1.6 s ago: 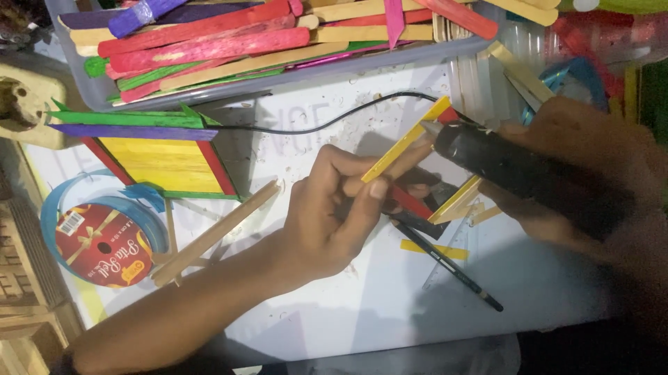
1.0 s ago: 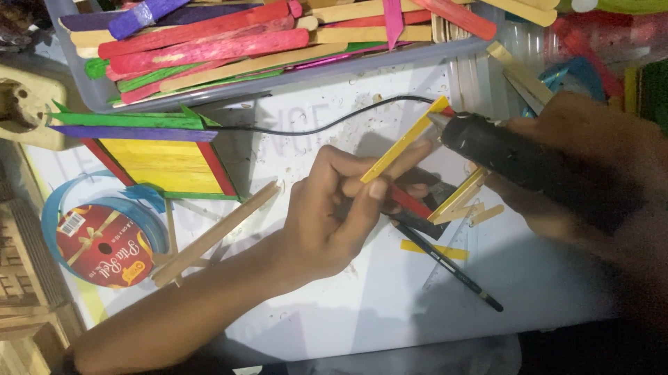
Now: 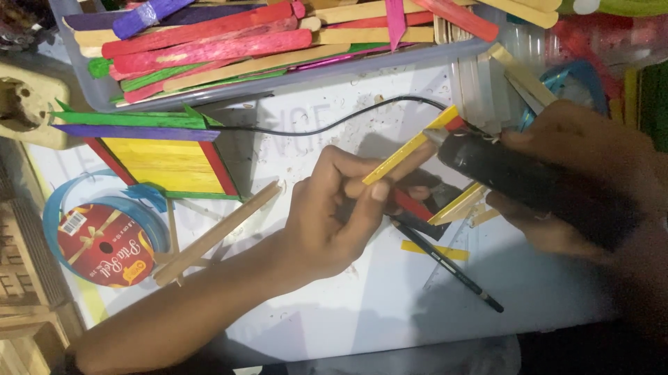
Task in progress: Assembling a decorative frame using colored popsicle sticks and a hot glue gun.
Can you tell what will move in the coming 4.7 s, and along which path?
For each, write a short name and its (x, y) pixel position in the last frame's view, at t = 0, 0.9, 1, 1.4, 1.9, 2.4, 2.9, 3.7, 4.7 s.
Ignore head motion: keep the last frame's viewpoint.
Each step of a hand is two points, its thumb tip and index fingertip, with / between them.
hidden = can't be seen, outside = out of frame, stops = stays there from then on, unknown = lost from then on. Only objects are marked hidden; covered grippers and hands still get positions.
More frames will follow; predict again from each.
black hot glue gun: (524, 182) (524, 184) (524, 182) (536, 170) (533, 169) (534, 169) (559, 175) (546, 176) (565, 177)
right hand: (496, 139)/(544, 191) (499, 201)/(493, 167) (493, 192)/(502, 162) (500, 193)/(499, 187) (504, 190)/(487, 159) (502, 200)/(490, 138) (544, 136)/(532, 168) (516, 210)/(522, 124) (540, 158)/(538, 158)

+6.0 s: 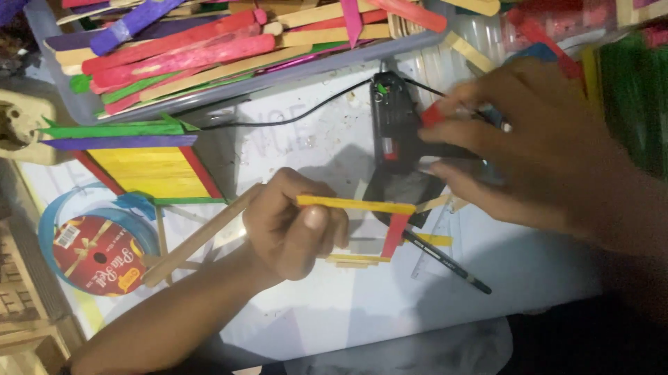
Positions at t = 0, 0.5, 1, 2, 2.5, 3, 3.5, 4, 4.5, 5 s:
yellow and red popsicle stick frame: (355, 231) (350, 195) (347, 186) (384, 201) (384, 209) (382, 205) stops
short plain wooden stick piece: (433, 203) (428, 209) (429, 197) (431, 159) (414, 164) (405, 165) (402, 166) stops
left hand: (315, 207)/(320, 214) (305, 174)/(307, 182) (304, 163)/(309, 176) (366, 178)/(384, 168) (371, 181)/(389, 173) (373, 179)/(390, 160) (371, 177)/(389, 157) (372, 178)/(388, 157) (365, 168)/(384, 159) (357, 165)/(377, 156)
right hand: (435, 165)/(432, 139) (459, 209)/(468, 213) (546, 143)/(556, 149) (445, 158)/(452, 149) (428, 164)/(431, 162) (432, 164)/(422, 162) (427, 162)/(417, 161) (427, 161)/(414, 152) (435, 159)/(422, 147) (474, 130)/(469, 116)

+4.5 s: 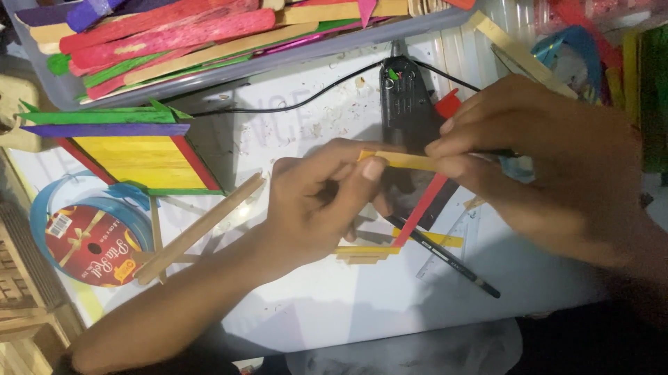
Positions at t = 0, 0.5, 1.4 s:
short plain wooden stick piece: (408, 161) (409, 162) (413, 175)
right hand: (452, 159)/(437, 144) (498, 127)/(493, 111) (460, 181)/(441, 166)

